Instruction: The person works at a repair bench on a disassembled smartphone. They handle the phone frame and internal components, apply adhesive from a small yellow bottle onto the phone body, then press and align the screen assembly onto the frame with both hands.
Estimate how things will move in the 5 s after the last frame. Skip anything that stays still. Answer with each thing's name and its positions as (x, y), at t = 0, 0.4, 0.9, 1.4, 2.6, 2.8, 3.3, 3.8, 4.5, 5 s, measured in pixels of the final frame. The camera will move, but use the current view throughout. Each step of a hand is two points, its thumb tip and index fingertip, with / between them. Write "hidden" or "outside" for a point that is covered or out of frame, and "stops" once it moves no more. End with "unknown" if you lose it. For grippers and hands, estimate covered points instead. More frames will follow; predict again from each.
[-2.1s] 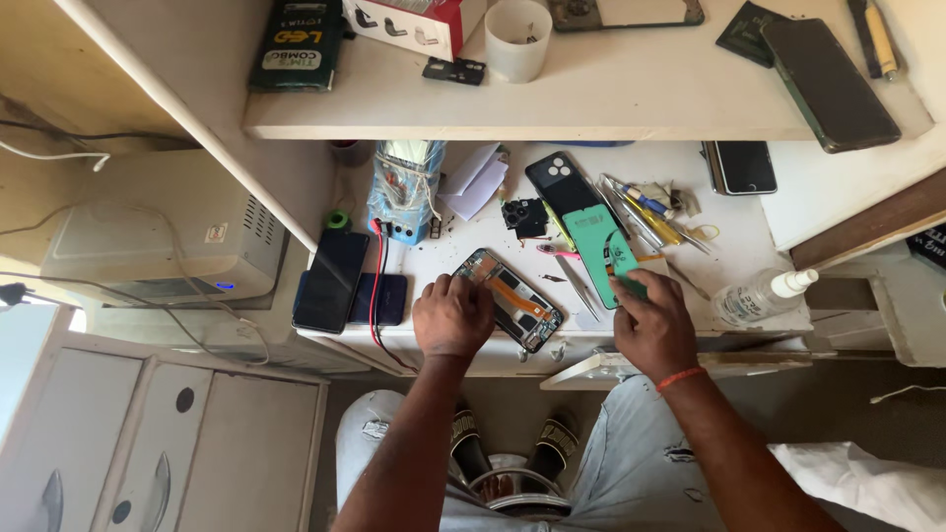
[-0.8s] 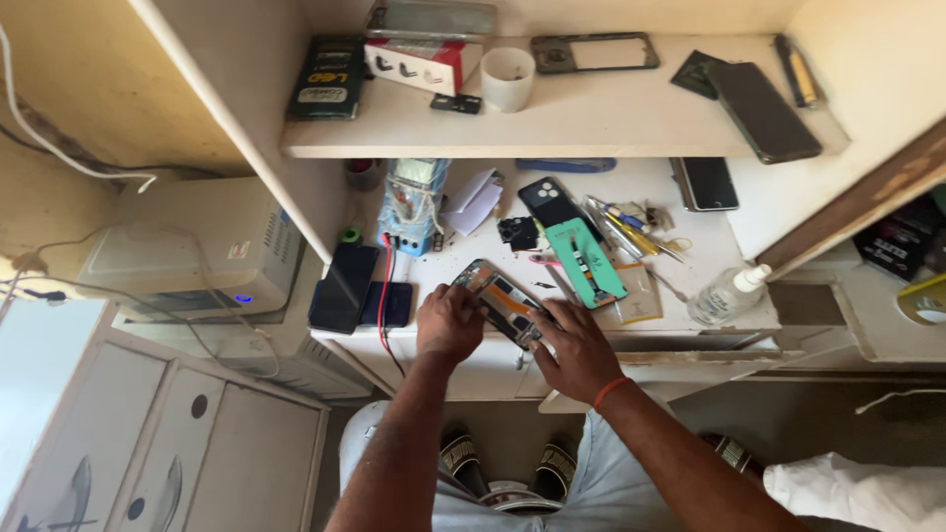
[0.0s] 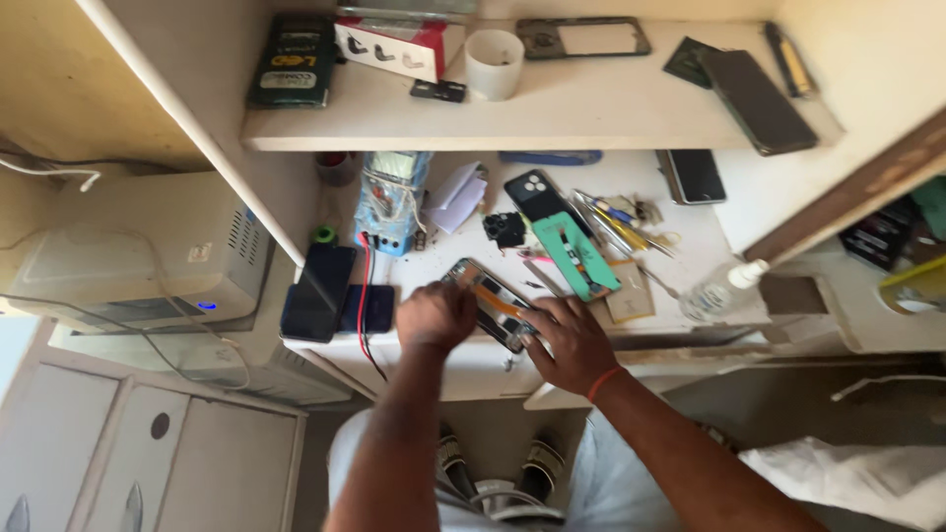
green-backed screen assembly: (575, 256) (575, 256) (575, 256) (575, 256) (575, 256) (575, 256) (575, 256) (569, 249) (614, 193) (606, 268)
right hand: (530, 340)/(524, 313) (522, 324)/(519, 302) (520, 325)/(520, 299) (523, 325)/(522, 303) (526, 327)/(526, 303) (526, 327)/(525, 303) (525, 327)/(526, 303) (555, 287)/(571, 249) (610, 229)/(627, 201) (593, 293)/(619, 265)

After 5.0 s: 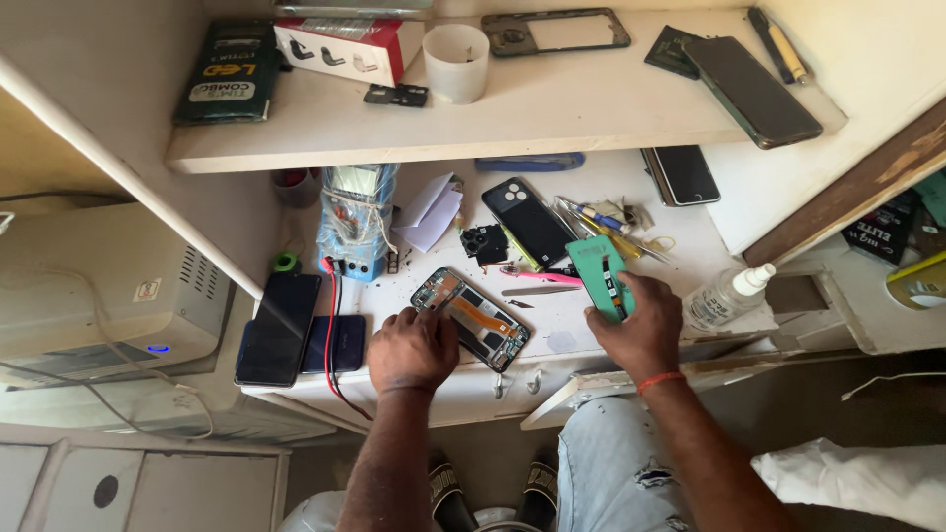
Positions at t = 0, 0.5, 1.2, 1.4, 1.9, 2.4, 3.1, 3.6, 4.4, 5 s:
disassembled phone frame: (471, 318) (473, 316) (432, 303) (421, 300) (463, 314) (426, 301) (463, 313) (468, 311) (473, 312) (479, 314)
green-backed screen assembly: (603, 278) (597, 257) (608, 268) stops
blue multimeter wrapped in wires: (355, 222) (355, 222) (355, 218) (358, 219) (423, 207) (343, 221) stops
folded white paper: (429, 211) (429, 211) (429, 211) (429, 211) (429, 211) (429, 211) (421, 204) (506, 165) (444, 183) (444, 183)
right hand: (591, 308)/(619, 274) (591, 287)/(614, 246) (343, 213)/(365, 190) (357, 197)/(369, 191) (438, 178)/(431, 165) (338, 201)/(340, 188) (436, 230)/(408, 183) (513, 138)/(514, 144) (511, 253)/(507, 235) (511, 347)/(520, 306)

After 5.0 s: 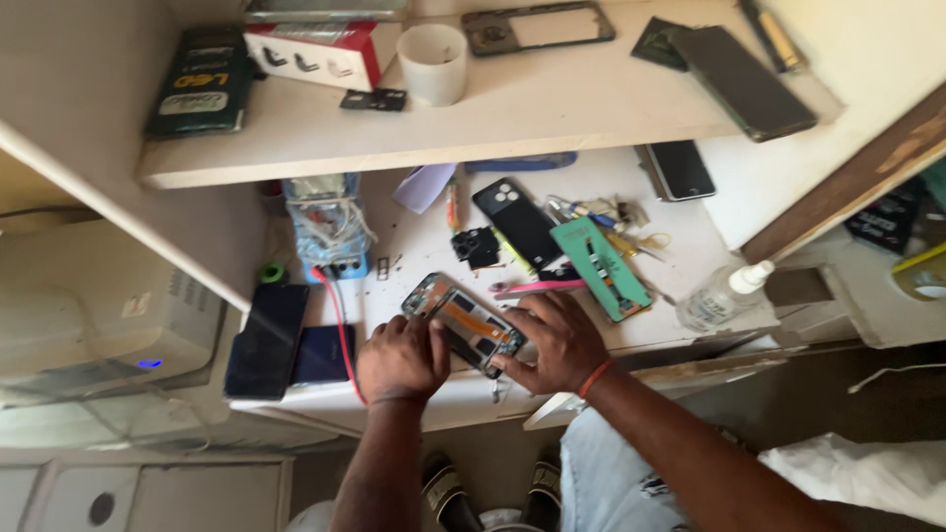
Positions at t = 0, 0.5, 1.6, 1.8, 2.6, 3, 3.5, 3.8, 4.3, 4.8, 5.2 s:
left hand: (435, 323)/(424, 332) (439, 341)/(424, 339) stops
right hand: (498, 358)/(506, 315) (525, 324)/(521, 297) (512, 340)/(517, 304) (512, 339)/(520, 309) stops

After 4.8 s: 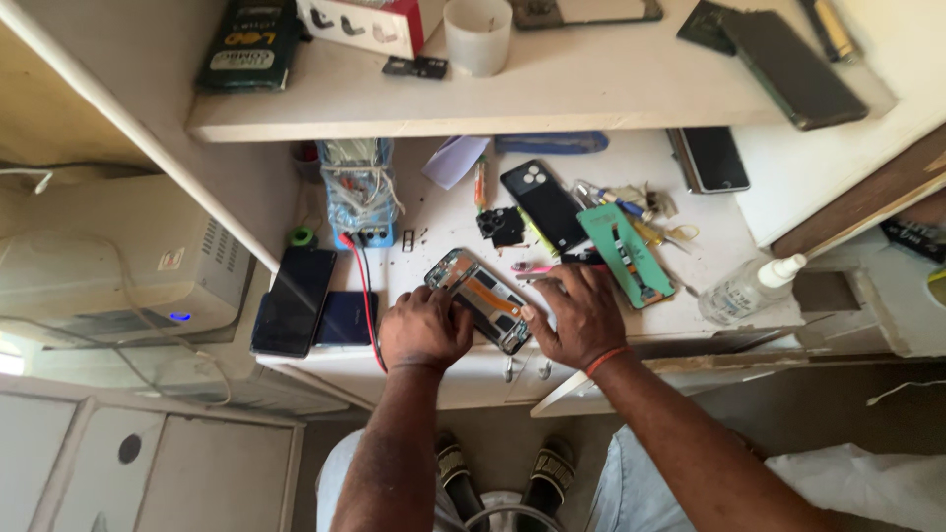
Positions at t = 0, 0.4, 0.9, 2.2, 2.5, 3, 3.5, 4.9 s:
yellow adhesive tube: hidden hidden (838, 241) (588, 223) (598, 272) (559, 327) (555, 335) (553, 297)
small blue cap: hidden hidden (808, 296) (554, 247) (585, 309) (554, 365) (543, 372) (538, 320)
left hand: (460, 309)/(445, 312) (459, 306)/(444, 311) (458, 303)/(446, 304) (452, 303)/(442, 298) (446, 283)/(440, 296) (552, 284)/(550, 313) (548, 307)/(542, 308) (543, 321)/(531, 319)
right hand: (527, 308)/(533, 283) (527, 308)/(535, 284) (526, 301)/(528, 272) (610, 223)/(621, 210) (618, 261)/(608, 257) (574, 295)/(566, 280) (561, 310)/(551, 304) (576, 279)/(557, 292)

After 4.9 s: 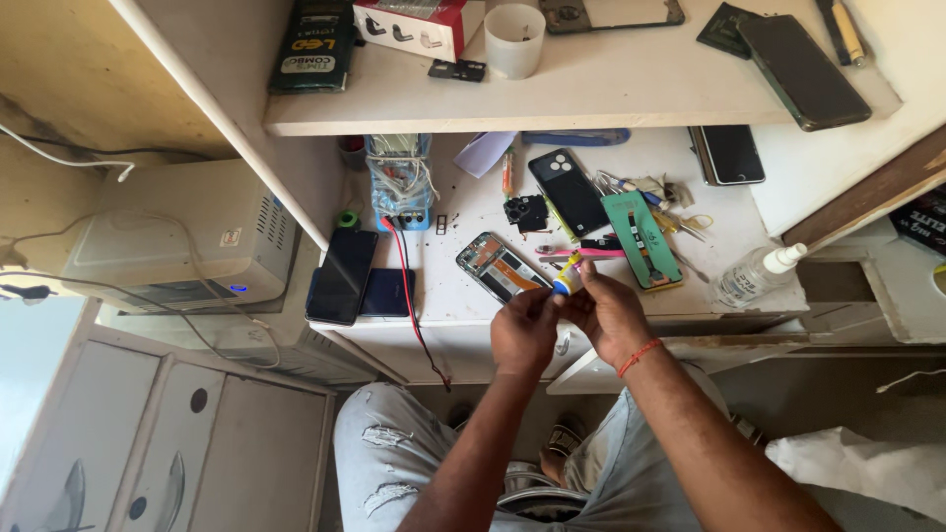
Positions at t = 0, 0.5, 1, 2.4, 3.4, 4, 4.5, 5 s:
disassembled phone frame: (506, 273) (506, 273) (506, 273) (506, 273) (506, 273) (513, 279) (527, 280) (527, 280)
yellow adhesive tube: (568, 276) (570, 268) (580, 262) (587, 262) (592, 261) (574, 252) (559, 249) (564, 250)
small blue cap: (554, 296) (553, 282) hidden hidden hidden (440, 278) stops
left hand: (559, 298)/(548, 297) (547, 274)/(561, 301) (556, 266)/(562, 294) (566, 268)/(571, 300) (455, 263)/(435, 267) (509, 265)/(466, 267) (504, 261)/(475, 263) (497, 264)/(480, 262)
right hand: (589, 263)/(572, 274) (585, 256)/(574, 263) (596, 249)/(580, 255) (607, 250)/(591, 255) (609, 247)/(599, 255) (589, 238)/(571, 243) (575, 234)/(555, 246) (574, 233)/(559, 250)

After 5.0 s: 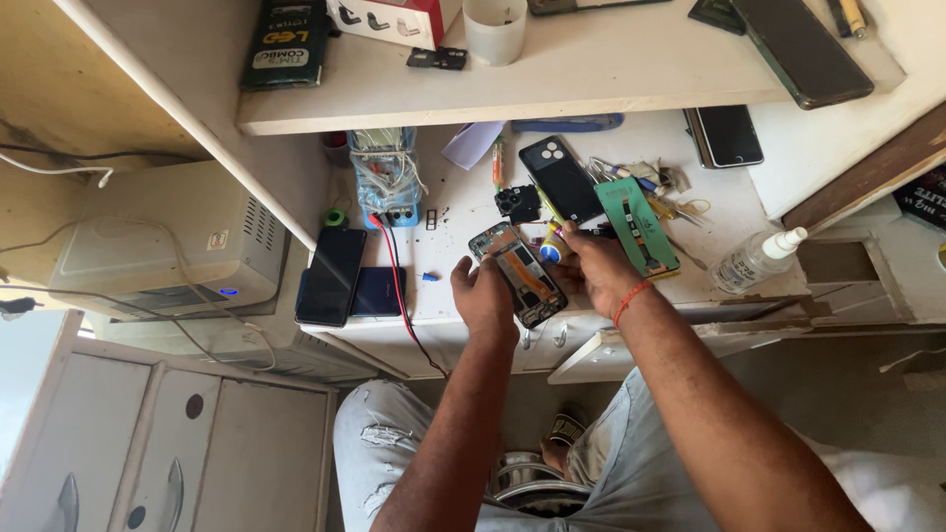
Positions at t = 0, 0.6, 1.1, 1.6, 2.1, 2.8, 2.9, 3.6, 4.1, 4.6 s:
disassembled phone frame: (519, 275) (503, 266) (501, 268) (499, 281) (507, 287) stops
yellow adhesive tube: (554, 244) (542, 238) (551, 230) (550, 228) (538, 228) (535, 232) (533, 232) (530, 233) stops
left hand: (487, 259)/(470, 258) (487, 242)/(501, 246) (472, 246)/(505, 243) (463, 243)/(514, 243) (475, 250)/(515, 240) (477, 253)/(510, 248) stops
right hand: (565, 224)/(551, 242) (568, 218)/(534, 233) (580, 218)/(554, 231) (562, 225)/(555, 225) (542, 229)/(537, 220) (535, 234)/(536, 223) (534, 234)/(537, 222) (530, 234)/(530, 222) stops

